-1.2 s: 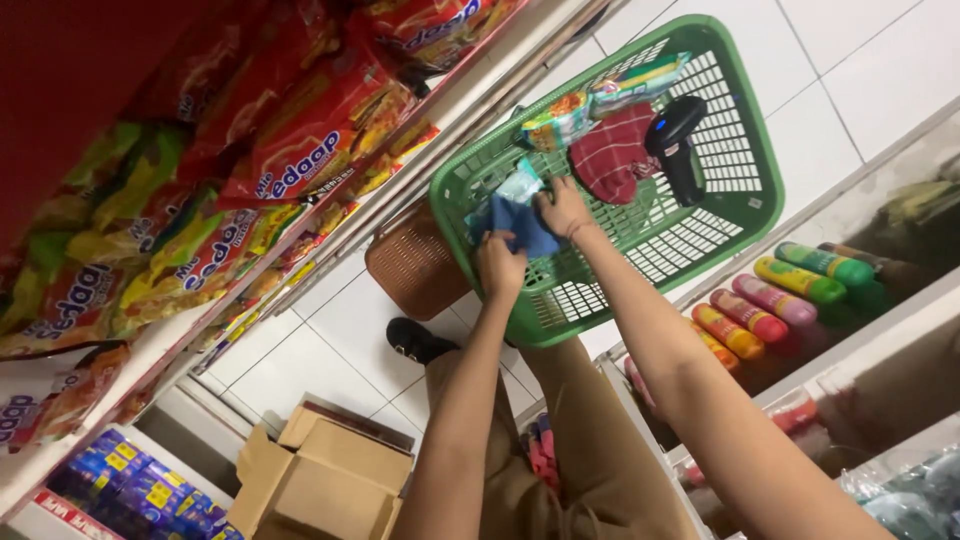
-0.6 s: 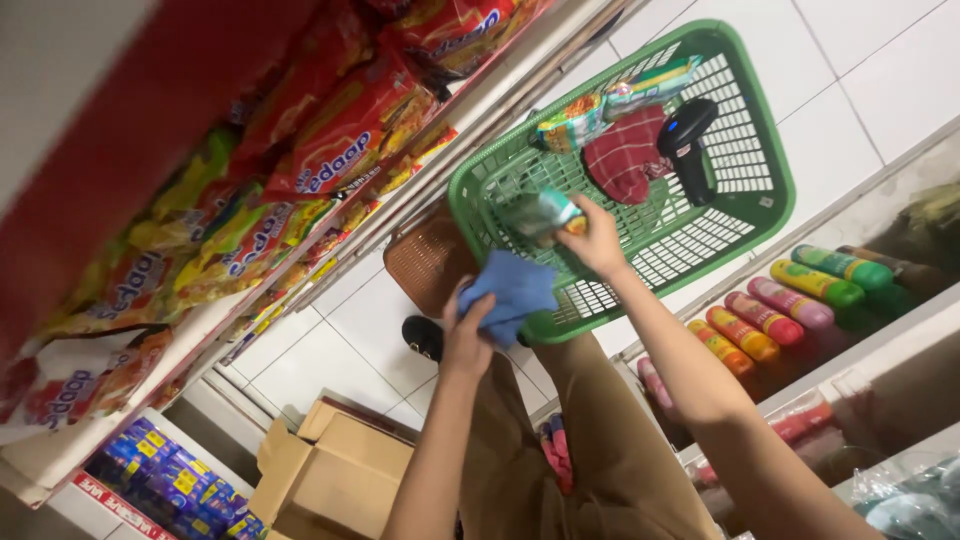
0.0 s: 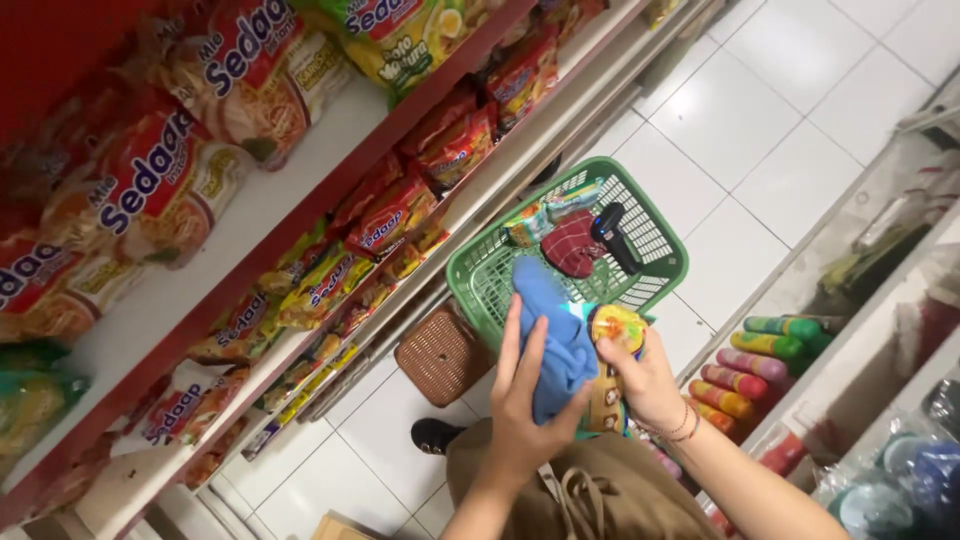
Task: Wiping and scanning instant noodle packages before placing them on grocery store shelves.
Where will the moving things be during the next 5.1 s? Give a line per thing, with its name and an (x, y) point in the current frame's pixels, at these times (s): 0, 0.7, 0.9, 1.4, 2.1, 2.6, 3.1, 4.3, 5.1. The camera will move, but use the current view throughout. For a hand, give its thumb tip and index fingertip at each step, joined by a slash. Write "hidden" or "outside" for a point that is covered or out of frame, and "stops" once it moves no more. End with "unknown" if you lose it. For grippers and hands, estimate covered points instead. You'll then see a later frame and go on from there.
blue cloth: (558, 348) (582, 448) (603, 424) (617, 419) (586, 404) (551, 409) (587, 481) (630, 449) (626, 362)
teal Sedaap noodle packet: (607, 360) (633, 317) (643, 318) (673, 321) (507, 238) (678, 262) (636, 284) (658, 325) (681, 309)
left hand: (588, 385)/(552, 325) (595, 435)/(585, 394) (658, 427)/(654, 367) (639, 391)/(616, 335) (652, 374)/(617, 316) (569, 392)/(551, 353) (606, 429)/(585, 418) (626, 482)/(627, 449) (620, 377)/(632, 337)
right hand: (601, 344)/(596, 330) (697, 296)/(669, 275) (630, 345)/(601, 309) (681, 320)/(613, 282) (648, 314)/(590, 266) (823, 270)/(775, 191) (675, 292)/(613, 267) (742, 293)/(654, 273) (728, 278)/(679, 256)

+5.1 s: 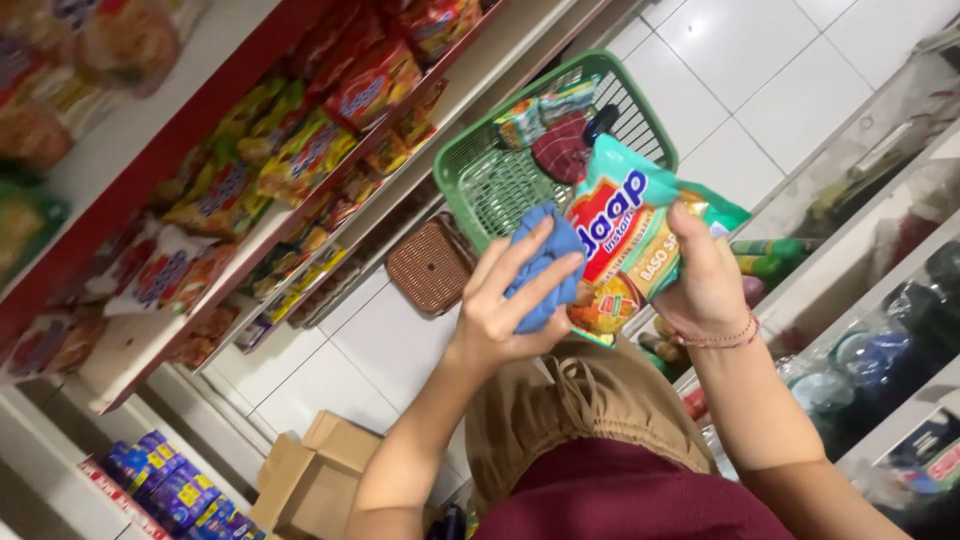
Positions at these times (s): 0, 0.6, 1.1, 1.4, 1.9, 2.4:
blue cloth: (545, 267) (480, 212) (471, 195) stops
teal Sedaap noodle packet: (633, 237) (738, 199) (735, 198) (718, 199) (666, 203) (669, 179)
red checkered cloth: (562, 147) (562, 147) (531, 139) (534, 148) (592, 118) (550, 68)
left hand: (561, 301)/(572, 257) (520, 235)/(507, 210) (532, 192)/(516, 165) (513, 199)/(503, 197) (580, 252)/(576, 200) (623, 202)/(611, 150)
right hand: (681, 203)/(637, 183) (781, 173)/(753, 162) (776, 165)/(748, 166) (754, 170)/(730, 168) (681, 188)/(653, 188) (705, 143)/(633, 139)

